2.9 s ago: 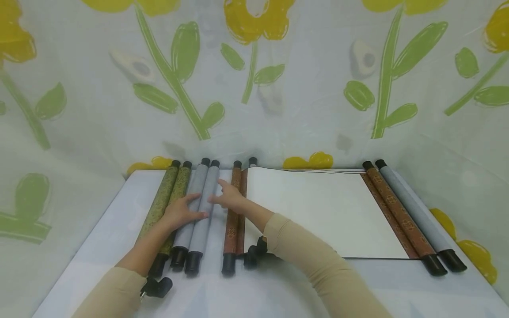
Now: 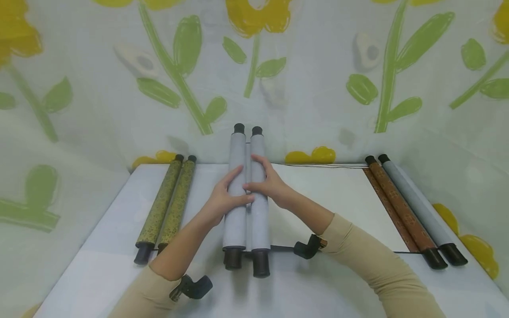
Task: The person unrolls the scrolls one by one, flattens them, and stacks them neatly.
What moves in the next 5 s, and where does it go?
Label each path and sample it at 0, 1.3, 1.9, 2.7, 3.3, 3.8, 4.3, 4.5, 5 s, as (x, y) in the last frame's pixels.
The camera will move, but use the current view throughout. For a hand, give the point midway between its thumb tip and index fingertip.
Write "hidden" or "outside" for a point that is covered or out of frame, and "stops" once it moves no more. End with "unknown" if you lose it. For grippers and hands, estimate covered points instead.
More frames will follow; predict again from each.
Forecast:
light gray scroll with black ends: (247, 194) (273, 195) (277, 197) stops
left hand: (245, 181) (267, 178) (265, 181) (267, 184) (268, 187) (259, 185) (262, 188) (259, 187) (253, 185)
right hand: (247, 170) (278, 172) (287, 173) (289, 175) (289, 177) (296, 176) (294, 177) (296, 177) (301, 174)

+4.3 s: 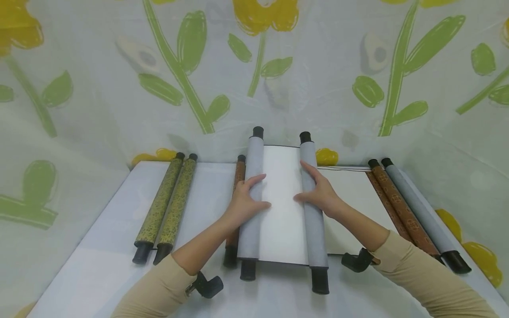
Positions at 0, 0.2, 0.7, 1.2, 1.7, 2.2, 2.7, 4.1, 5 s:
left hand: (265, 189) (262, 189) (256, 187) (255, 188) (250, 187) (251, 190) (244, 188) (238, 193) (229, 190)
right hand: (298, 179) (299, 179) (305, 177) (304, 178) (310, 177) (308, 180) (314, 177) (316, 181) (325, 178)

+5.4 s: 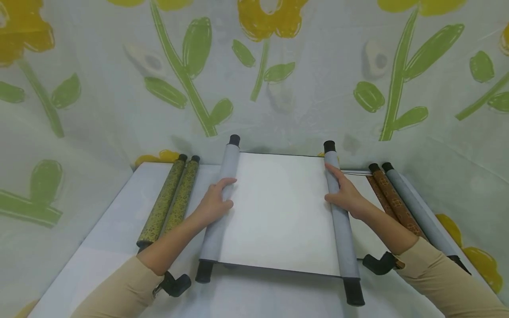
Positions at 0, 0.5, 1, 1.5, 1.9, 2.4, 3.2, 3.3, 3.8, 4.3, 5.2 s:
left hand: (230, 191) (228, 193) (230, 196) (224, 196) (225, 195) (216, 192) (216, 192) (214, 192) (215, 192) (211, 191) (206, 191)
right hand: (327, 181) (329, 184) (329, 184) (336, 185) (331, 185) (337, 186) stops

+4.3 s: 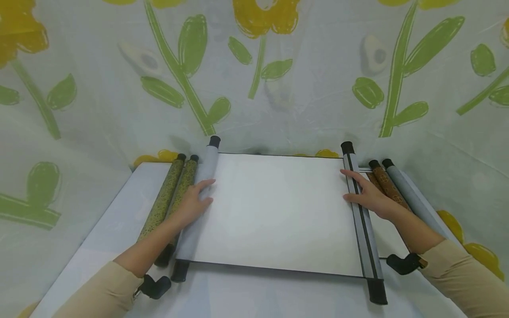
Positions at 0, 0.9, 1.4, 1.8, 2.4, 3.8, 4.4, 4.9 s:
light gray scroll with black ends: (278, 211) (278, 213) (278, 213) (278, 213) (279, 212) (294, 208) (299, 208) (300, 211)
left hand: (209, 190) (204, 191) (201, 190) (200, 192) (199, 194) (213, 189) (221, 188) (224, 191)
right hand: (342, 184) (347, 184) (350, 183) (351, 184) (354, 185) (368, 181) (371, 184) (372, 189)

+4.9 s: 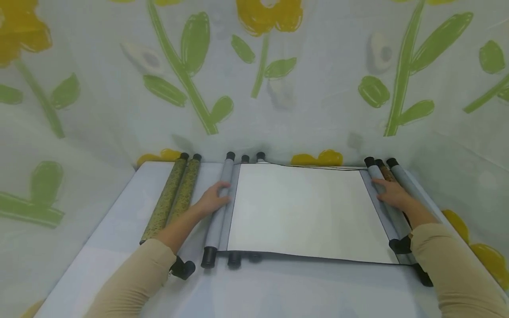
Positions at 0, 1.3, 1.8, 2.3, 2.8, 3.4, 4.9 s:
left hand: (227, 191) (217, 188) (210, 183) (199, 181) (184, 181) (161, 177) (160, 197)
right hand: (376, 189) (370, 183) (356, 179) (335, 181) (313, 180) (286, 181) (210, 187)

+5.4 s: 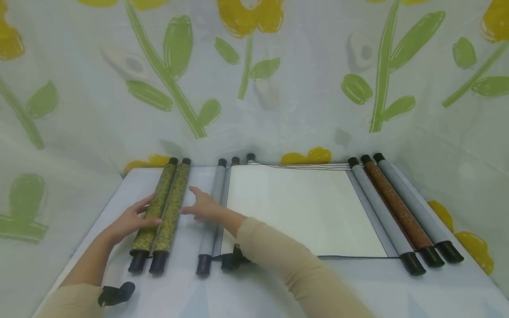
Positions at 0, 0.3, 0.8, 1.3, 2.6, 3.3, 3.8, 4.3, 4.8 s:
green patterned scroll with black ends: (163, 209) (164, 210) (166, 211) (168, 217) (202, 209) (231, 201) (252, 199) (269, 201) (274, 201)
left hand: (157, 207) (158, 211) (160, 213) (165, 219) (201, 208) (230, 200) (254, 194) (273, 192) (274, 194)
right hand: (181, 199) (172, 208) (169, 205) (167, 210) (195, 195) (222, 186) (245, 182) (262, 180) (270, 180)

